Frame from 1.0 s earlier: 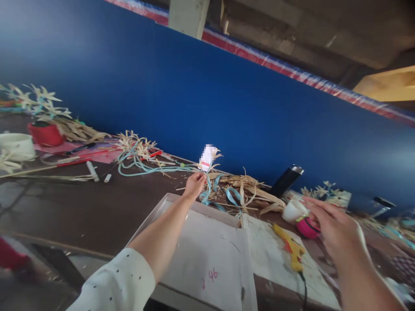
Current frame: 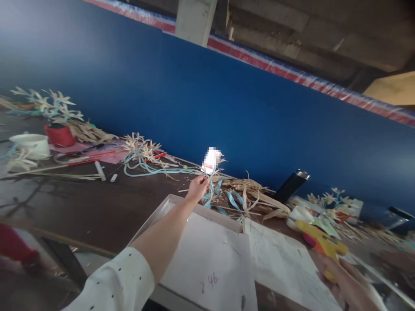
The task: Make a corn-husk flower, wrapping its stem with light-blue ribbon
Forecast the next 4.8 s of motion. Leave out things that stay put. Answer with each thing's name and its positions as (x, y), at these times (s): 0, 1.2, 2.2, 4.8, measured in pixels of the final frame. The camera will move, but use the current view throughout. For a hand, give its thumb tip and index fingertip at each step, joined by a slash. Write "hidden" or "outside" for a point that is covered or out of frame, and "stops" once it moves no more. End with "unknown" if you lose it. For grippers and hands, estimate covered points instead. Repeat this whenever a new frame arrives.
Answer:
corn-husk flower sprig with light-blue ribbon-wrapped stem: (212, 174) (201, 164) stops
yellow hot glue gun: (324, 244) (226, 174) (220, 176) hidden
left hand: (210, 179)/(210, 184) (199, 171)/(200, 176) stops
right hand: (315, 249)/(321, 246) (219, 180)/(224, 189) (214, 183)/(218, 190) unknown

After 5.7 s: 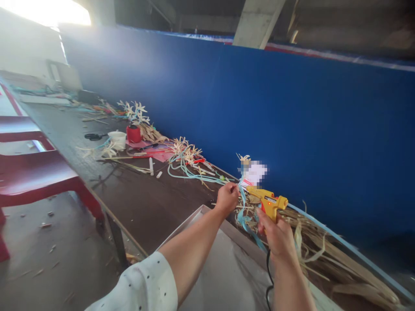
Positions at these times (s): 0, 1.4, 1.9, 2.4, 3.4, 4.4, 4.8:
corn-husk flower sprig with light-blue ribbon-wrapped stem: (243, 179) (242, 184) (242, 183) (243, 183) (244, 183) (245, 185) (247, 187)
yellow hot glue gun: (270, 202) (377, 288) (365, 302) outside stops
right hand: (258, 209)/(261, 219) (356, 292)/(363, 294) unknown

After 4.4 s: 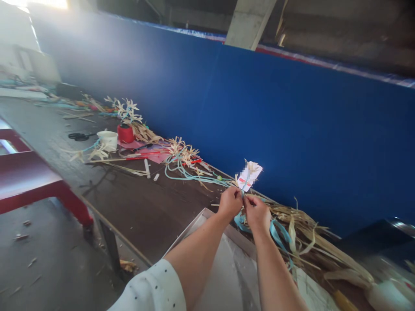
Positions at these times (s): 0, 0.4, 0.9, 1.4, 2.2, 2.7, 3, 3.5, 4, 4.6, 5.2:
corn-husk flower sprig with light-blue ribbon-wrapped stem: (244, 186) (246, 187) (247, 186) (248, 188) (250, 187) (251, 189) (252, 189) (251, 188) (250, 187) (252, 190) (254, 190)
left hand: (239, 193)/(242, 196) (240, 194)/(243, 198) (240, 195)/(243, 198) (241, 195)/(244, 198) (242, 195)/(245, 198) (244, 195)/(245, 199) (245, 195)/(246, 201) (243, 194)/(244, 200) (243, 193)/(245, 199) (244, 195)/(244, 203) (245, 198)/(246, 204)
right hand: (246, 197)/(244, 199) (246, 200)/(246, 201) (253, 201)/(255, 192) (248, 198)/(247, 197) (249, 199)/(246, 202) (250, 200)/(246, 203) (250, 199)/(246, 202) (246, 198)/(244, 201) (255, 198)/(254, 198) (247, 197)/(248, 195) (250, 199)/(248, 198)

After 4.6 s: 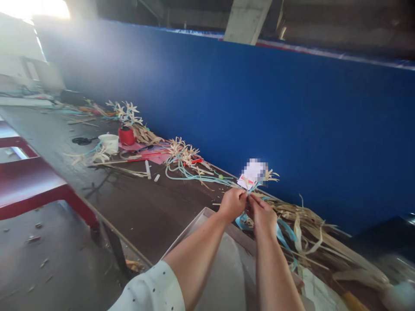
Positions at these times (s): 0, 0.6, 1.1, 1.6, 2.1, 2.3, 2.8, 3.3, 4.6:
corn-husk flower sprig with light-blue ribbon-wrapped stem: (254, 187) (256, 188) (256, 190) (258, 189) (257, 189) (258, 188) (259, 189) (259, 189) (265, 192)
left hand: (245, 193)/(246, 201) (246, 197)/(248, 202) (247, 199)/(248, 203) (247, 198)/(249, 202) (248, 199)/(250, 203) (249, 199)/(251, 202) (251, 199)/(253, 202) (252, 200)/(253, 203) (256, 204)/(259, 205)
right hand: (249, 195)/(250, 193) (251, 198)/(249, 196) (252, 198)/(250, 199) (253, 197)/(252, 195) (254, 197)/(253, 196) (255, 197)/(253, 196) (256, 198)/(256, 198) (257, 198)/(257, 198) (260, 200)/(259, 201)

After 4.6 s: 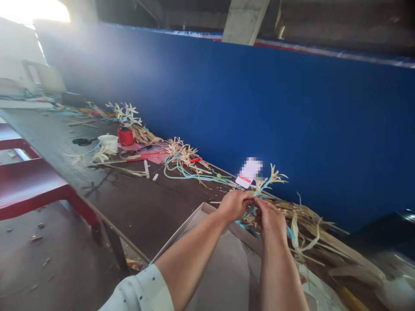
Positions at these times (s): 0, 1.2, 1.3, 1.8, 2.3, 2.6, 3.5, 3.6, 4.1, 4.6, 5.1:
corn-husk flower sprig with light-blue ribbon-wrapped stem: (261, 189) (258, 187) (258, 187) (258, 188) (257, 187) (257, 186) (256, 184) (255, 182) (258, 184) (262, 186) (265, 188)
left hand: (252, 201)/(255, 202) (250, 199)/(250, 205) (250, 198)/(249, 205) (246, 198)/(247, 205) (245, 198)/(246, 204) (245, 197)/(247, 203) (247, 196)/(250, 198) (247, 194)/(250, 195) (248, 195)/(252, 196) (247, 198)/(252, 199) (251, 198)/(255, 205)

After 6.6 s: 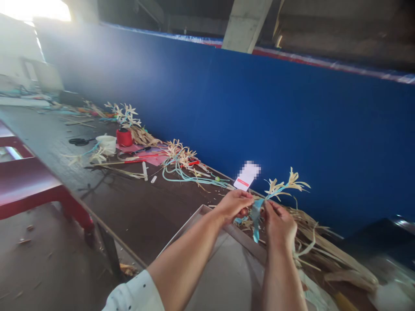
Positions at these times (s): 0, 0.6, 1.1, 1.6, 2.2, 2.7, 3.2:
corn-husk flower sprig with light-blue ribbon-wrapped stem: (273, 194) (282, 198) (278, 196) (276, 193) (299, 208) (289, 205) (262, 192)
left hand: (256, 199)/(255, 198) (206, 167)/(204, 164) (217, 180)/(202, 166) (248, 193)/(251, 186) (238, 193)/(239, 193) (248, 198)/(246, 200) (258, 205)/(255, 198)
right hand: (264, 201)/(264, 201) (272, 202)/(271, 203) (269, 201)/(268, 202) (264, 199)/(265, 200) (295, 211)/(298, 219) (290, 209)/(289, 210) (260, 202)/(261, 201)

